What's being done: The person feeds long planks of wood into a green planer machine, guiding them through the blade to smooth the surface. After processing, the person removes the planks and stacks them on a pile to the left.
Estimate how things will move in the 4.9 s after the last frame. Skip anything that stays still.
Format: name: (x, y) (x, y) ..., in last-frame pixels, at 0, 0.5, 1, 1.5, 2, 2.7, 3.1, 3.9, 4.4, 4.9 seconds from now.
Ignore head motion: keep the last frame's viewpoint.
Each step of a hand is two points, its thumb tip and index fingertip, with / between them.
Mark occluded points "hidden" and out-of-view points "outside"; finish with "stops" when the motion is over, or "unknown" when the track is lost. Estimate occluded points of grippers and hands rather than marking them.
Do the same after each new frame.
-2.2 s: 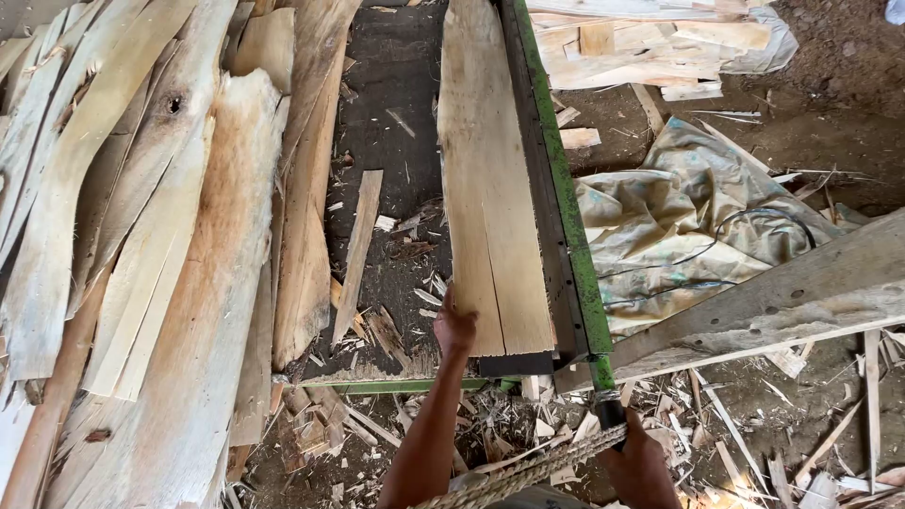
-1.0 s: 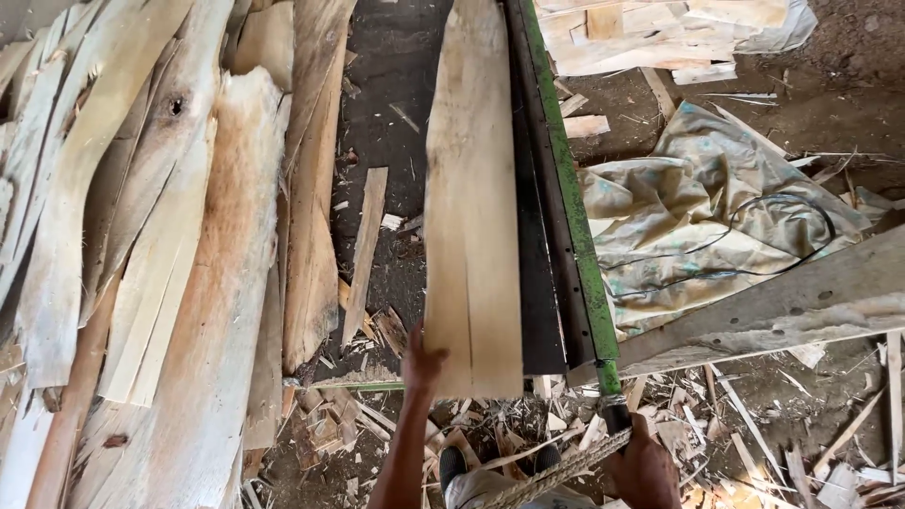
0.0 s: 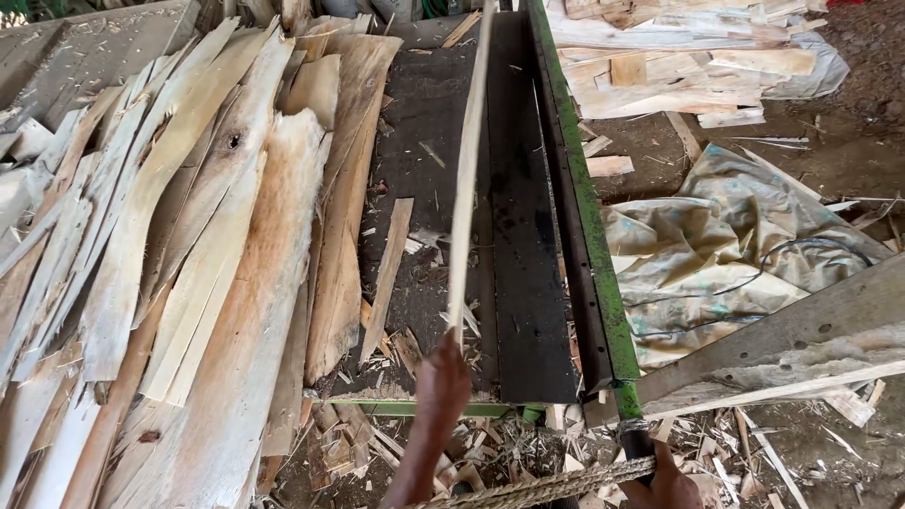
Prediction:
long pale veneer plank: (468, 163) (508, 232) (516, 238) (525, 227) (525, 222) (520, 222) (521, 217) (519, 214) (524, 211) (521, 206)
green cutter blade lever: (583, 219) (590, 224) (594, 212) stops
left hand: (454, 349)/(448, 342) (475, 396)/(481, 391) (496, 403)/(481, 363) (505, 380)/(491, 344) (506, 374)/(489, 342) (501, 374)/(485, 341) (506, 362)/(489, 331) (504, 355)/(489, 325) (508, 345)/(494, 316) (505, 345)/(490, 316)
right hand: (623, 476)/(650, 437) (633, 480)/(652, 445) (646, 475)/(664, 429) (648, 473)/(665, 430) (630, 460)/(661, 433) (636, 462)/(669, 429) (639, 463)/(673, 423) (638, 463)/(671, 420) (645, 473)/(674, 429) (642, 465)/(674, 418)

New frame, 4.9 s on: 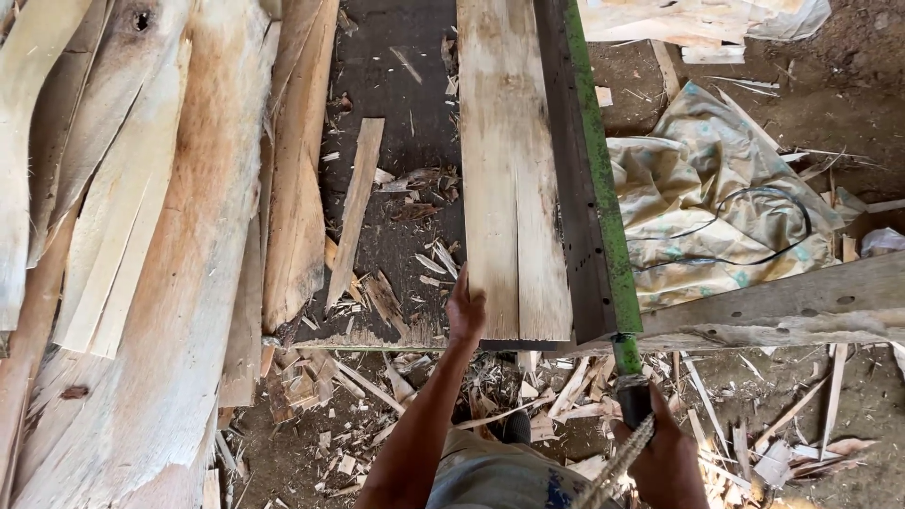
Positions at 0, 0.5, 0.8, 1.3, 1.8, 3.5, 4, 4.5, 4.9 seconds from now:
long pale veneer plank: (509, 144) (506, 150) (513, 152) (513, 152) (513, 152) (393, 274) (256, 319) (165, 262) (215, 253)
green cutter blade lever: (597, 158) (584, 168) (584, 173) (571, 176) (580, 155) (593, 173) (593, 173) (593, 173) (594, 183)
left hand: (478, 295)/(464, 264) (484, 293)/(453, 260) (590, 322)/(606, 304) (636, 415)/(643, 399) (547, 321)/(518, 294) (232, 449)/(233, 418) unknown
right hand: (614, 420)/(647, 377) (595, 420)/(628, 380) (598, 426)/(622, 385) (589, 435)/(595, 422) (597, 429)/(608, 397) (453, 352)/(455, 335) (346, 326)/(340, 325) (515, 382)/(498, 371) (627, 419)/(627, 375)

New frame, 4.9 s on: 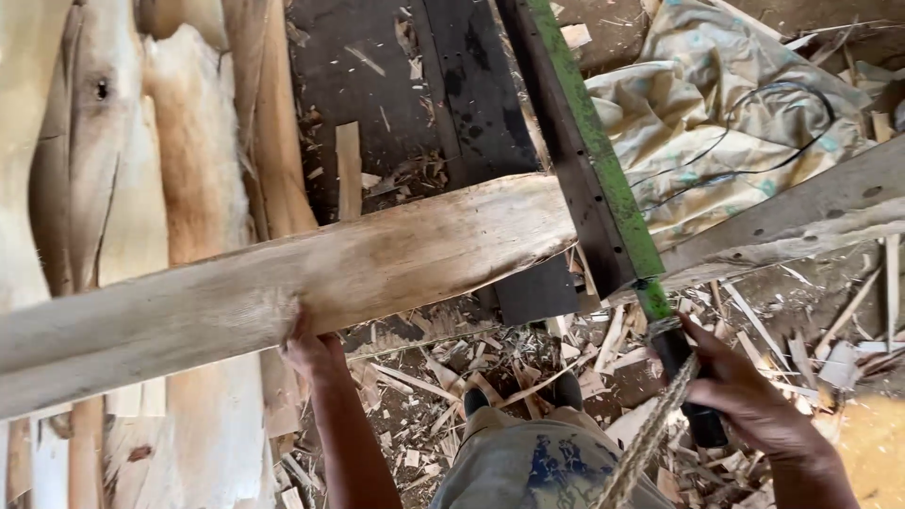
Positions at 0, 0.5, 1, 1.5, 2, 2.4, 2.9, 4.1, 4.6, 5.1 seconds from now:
long pale veneer plank: (233, 301) (251, 288) (256, 279) (224, 291) (347, 185) (477, 175) (475, 178) (489, 139) (485, 116) (487, 126)
green cutter blade lever: (583, 127) (569, 138) (582, 133) (559, 120) (583, 115) (583, 115) (583, 115) (572, 115) (555, 114) (552, 116)
left hand: (303, 304)/(299, 297) (305, 290)/(300, 290) (305, 286)/(299, 284) (302, 294)/(301, 297) (335, 211)/(318, 200) (458, 320)/(451, 307) (489, 344)/(484, 343) (507, 314)/(472, 288) (501, 276)/(475, 250) (498, 275)/(473, 246)
right hand: (675, 361)/(665, 314) (634, 372)/(642, 311) (647, 367)/(664, 324) (629, 358)/(636, 338) (599, 367)/(601, 336) (560, 388)/(560, 362) (525, 395)/(523, 372) (673, 365)/(661, 320) (654, 372)/(667, 313) (653, 371)/(668, 314)

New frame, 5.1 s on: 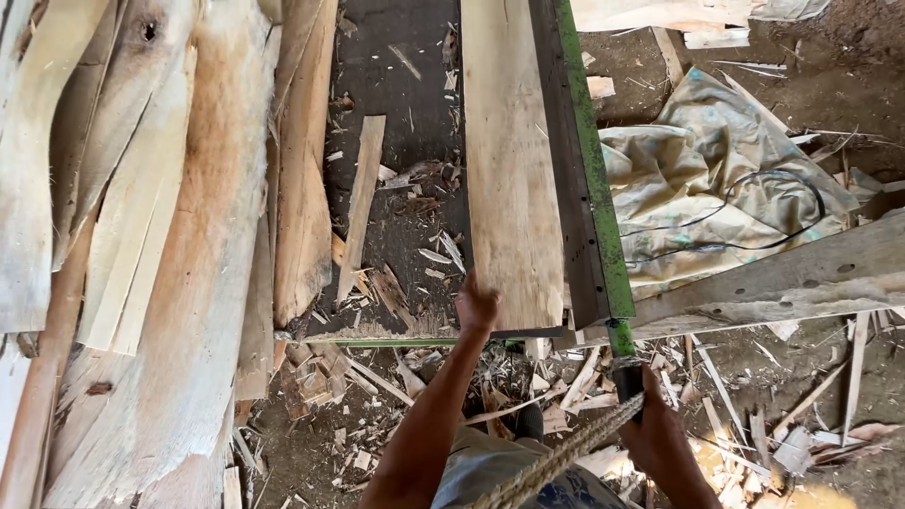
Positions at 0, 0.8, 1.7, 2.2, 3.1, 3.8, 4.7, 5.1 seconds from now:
long pale veneer plank: (509, 147) (497, 135) (483, 199) (496, 165) (503, 140) (787, 3) hidden hidden
green cutter blade lever: (587, 153) (597, 141) (610, 148) stops
left hand: (491, 294)/(472, 261) (475, 290)/(461, 262) (454, 368)/(438, 333) (430, 374)/(421, 337) (413, 324)/(393, 292) (411, 348)/(399, 329) (300, 402)/(256, 388) (224, 383)/(166, 369)
right hand: (627, 417)/(650, 364) (613, 411)/(623, 375) (529, 432)/(532, 396) unknown

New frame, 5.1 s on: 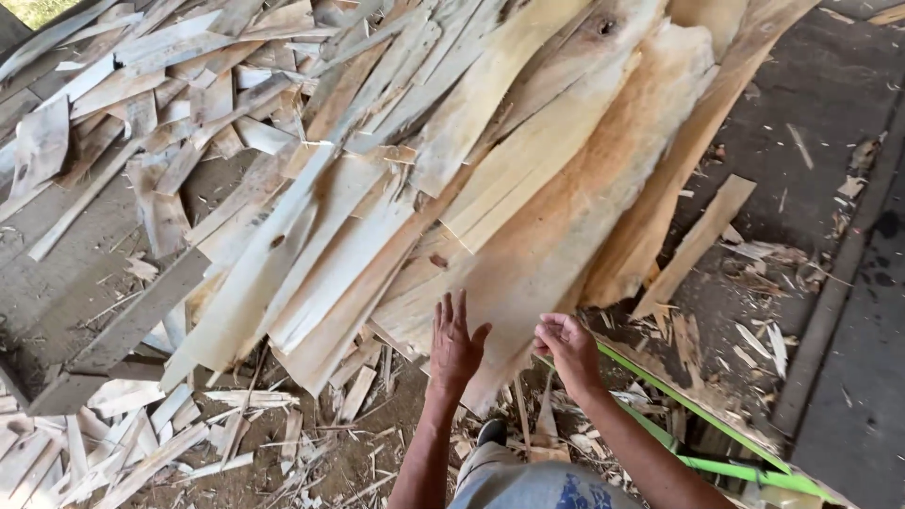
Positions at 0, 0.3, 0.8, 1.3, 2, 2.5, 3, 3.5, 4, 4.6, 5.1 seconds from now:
curved yellowish veneer strip: (488, 78) (488, 78) (513, 55) (513, 64) (503, 76) (503, 76) (503, 76) (503, 76) (503, 76) (566, 38) (604, 83)
wide ragged veneer sheet with dark knots: (431, 64) (431, 64) (431, 64) (431, 64) (431, 64) (431, 64) (431, 64) (431, 64) (422, 38) (446, 25) (469, 64)
left hand: (490, 325)/(462, 286) (454, 238)/(430, 204) (429, 192)/(430, 181) (471, 186)/(473, 185) (439, 270)/(416, 234) (438, 265)/(443, 246) (433, 255)/(444, 237) (453, 265)/(452, 241) (448, 244)/(446, 226) (440, 222)/(445, 219) (465, 253)/(473, 254)
right hand: (540, 328)/(540, 318) (487, 338)/(487, 334) (495, 337)/(493, 335) (521, 229)/(522, 227) (524, 282)/(558, 255) (484, 195)/(500, 192) (486, 204)/(494, 197) (449, 149)/(465, 149) (474, 149)/(486, 159) (547, 98)/(552, 98) (597, 171)/(603, 173)

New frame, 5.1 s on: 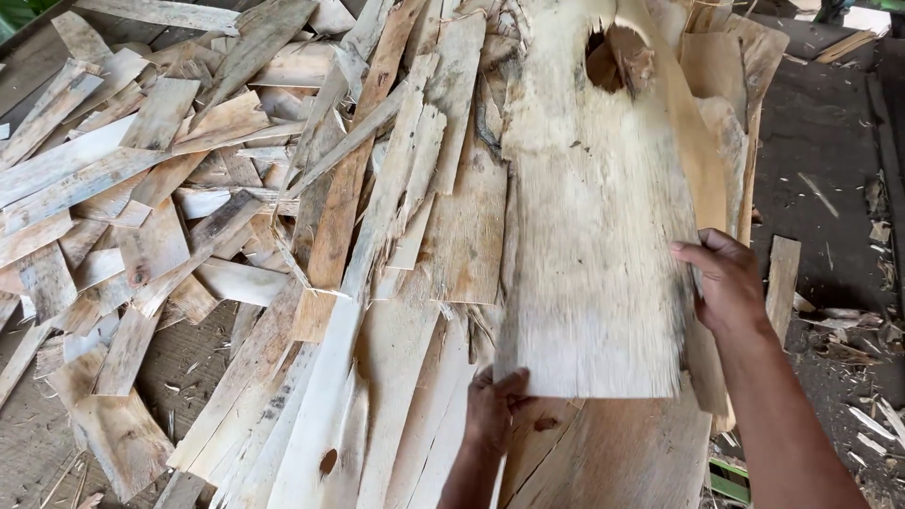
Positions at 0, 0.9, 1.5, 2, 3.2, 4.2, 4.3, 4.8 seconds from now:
curved yellowish veneer strip: (697, 163) (738, 194) (721, 188) (748, 173) (704, 251) (767, 289) (768, 299) (840, 326)
wide ragged veneer sheet with dark knots: (594, 198) (538, 228) (552, 201) (567, 187) (575, 268) (584, 283) (592, 286) (523, 277)
left hand: (518, 369)/(523, 363) (560, 463)/(556, 447) (428, 431)/(440, 414) (364, 435)/(372, 418) (517, 483)/(481, 448) (542, 373)/(531, 371) (545, 378)/(536, 378) (473, 363)/(457, 365)
right hand: (673, 251)/(679, 251) (700, 338)/(742, 313) (690, 345)/(687, 340) (767, 334)/(773, 322) (757, 453)/(774, 442) (826, 485)/(817, 488) (825, 496)/(813, 490) outside

